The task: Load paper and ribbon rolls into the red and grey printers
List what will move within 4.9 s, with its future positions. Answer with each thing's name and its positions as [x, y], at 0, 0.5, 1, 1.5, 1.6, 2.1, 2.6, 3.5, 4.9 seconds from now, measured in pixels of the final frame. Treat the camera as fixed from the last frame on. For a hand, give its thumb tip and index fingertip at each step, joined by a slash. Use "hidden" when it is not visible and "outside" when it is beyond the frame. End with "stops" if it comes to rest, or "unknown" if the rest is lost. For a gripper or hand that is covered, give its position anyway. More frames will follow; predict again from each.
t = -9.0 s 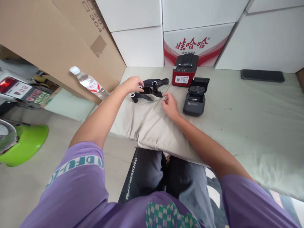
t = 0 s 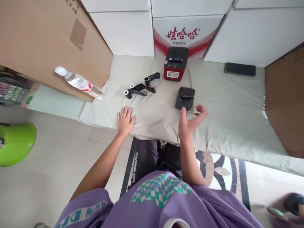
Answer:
grey portable printer: [185, 99] [185, 106] [182, 112] stops
white paper roll with dark grey strip: hidden hidden hidden [183, 105] [183, 105] [182, 104] [183, 102] [149, 88] [138, 77]
right hand: [184, 107]/[197, 100] [175, 113]/[193, 106] [188, 119]/[190, 110] [191, 99]/[193, 89] [191, 97]/[194, 89] [178, 103]/[185, 102] [186, 105]/[185, 101] [142, 86]/[148, 86] [123, 99]/[126, 91]

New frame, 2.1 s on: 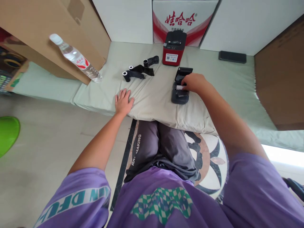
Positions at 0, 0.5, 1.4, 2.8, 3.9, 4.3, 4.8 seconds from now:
black ribbon roll with white core: [127, 76] [127, 76] [127, 76] [124, 73] [182, 87] stops
white paper roll with dark grey strip: [181, 87] [182, 84] [148, 67] [136, 61] stops
right hand: [176, 87]/[183, 87] [185, 87]/[184, 85] [142, 65]/[148, 66] [123, 73]/[125, 68] [182, 87]/[180, 83] [194, 82]/[194, 78] [189, 86]/[185, 86]

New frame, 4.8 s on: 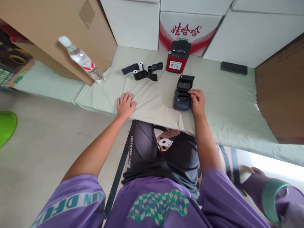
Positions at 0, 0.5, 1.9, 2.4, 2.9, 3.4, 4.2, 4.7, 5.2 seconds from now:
left hand: [135, 102]/[133, 94] [134, 102]/[132, 95] [135, 102]/[133, 94] [134, 102]/[132, 94] [135, 102]/[133, 95] [148, 94]/[149, 92] [176, 85]/[179, 82] [180, 93]/[180, 89] [175, 89]/[179, 88]
right hand: [191, 94]/[188, 93] [192, 93]/[190, 91] [189, 95]/[187, 95] [188, 96]/[187, 97] [188, 98]/[188, 99] [196, 91]/[194, 87] [193, 86]/[192, 86] [185, 94]/[183, 87] [186, 92]/[186, 84]

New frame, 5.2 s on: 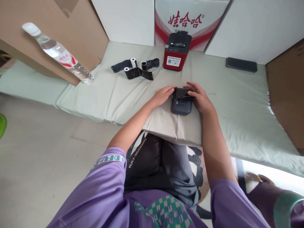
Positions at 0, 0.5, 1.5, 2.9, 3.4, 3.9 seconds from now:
grey portable printer: [182, 101] [181, 102] [183, 99] [203, 69] stops
red and black printer: [177, 52] [177, 52] [177, 52] [179, 54] [178, 89] [178, 89]
left hand: [173, 90]/[178, 89] [170, 98]/[170, 101] [172, 95]/[172, 100] [174, 50]/[174, 54] [170, 92]/[169, 93] [171, 83]/[172, 67]
right hand: [186, 93]/[185, 84] [186, 92]/[185, 90] [170, 109]/[195, 95] [174, 65]/[185, 58] [174, 106]/[184, 96] [199, 81]/[196, 74]

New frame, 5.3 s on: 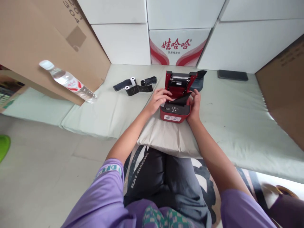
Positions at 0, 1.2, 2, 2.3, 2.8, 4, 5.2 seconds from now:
white roll with glossy black strip: [129, 91] [129, 91] [129, 91] [129, 91] [130, 89] [176, 96] [175, 99]
white roll with curled black strip: [177, 100] [178, 96] [124, 97] [124, 99] stops
left hand: [167, 100]/[172, 103] [175, 101]/[178, 95] [130, 98]/[126, 97] [124, 95]/[122, 93] [130, 94]/[130, 86] [174, 98]/[170, 97] [168, 99]/[174, 102]

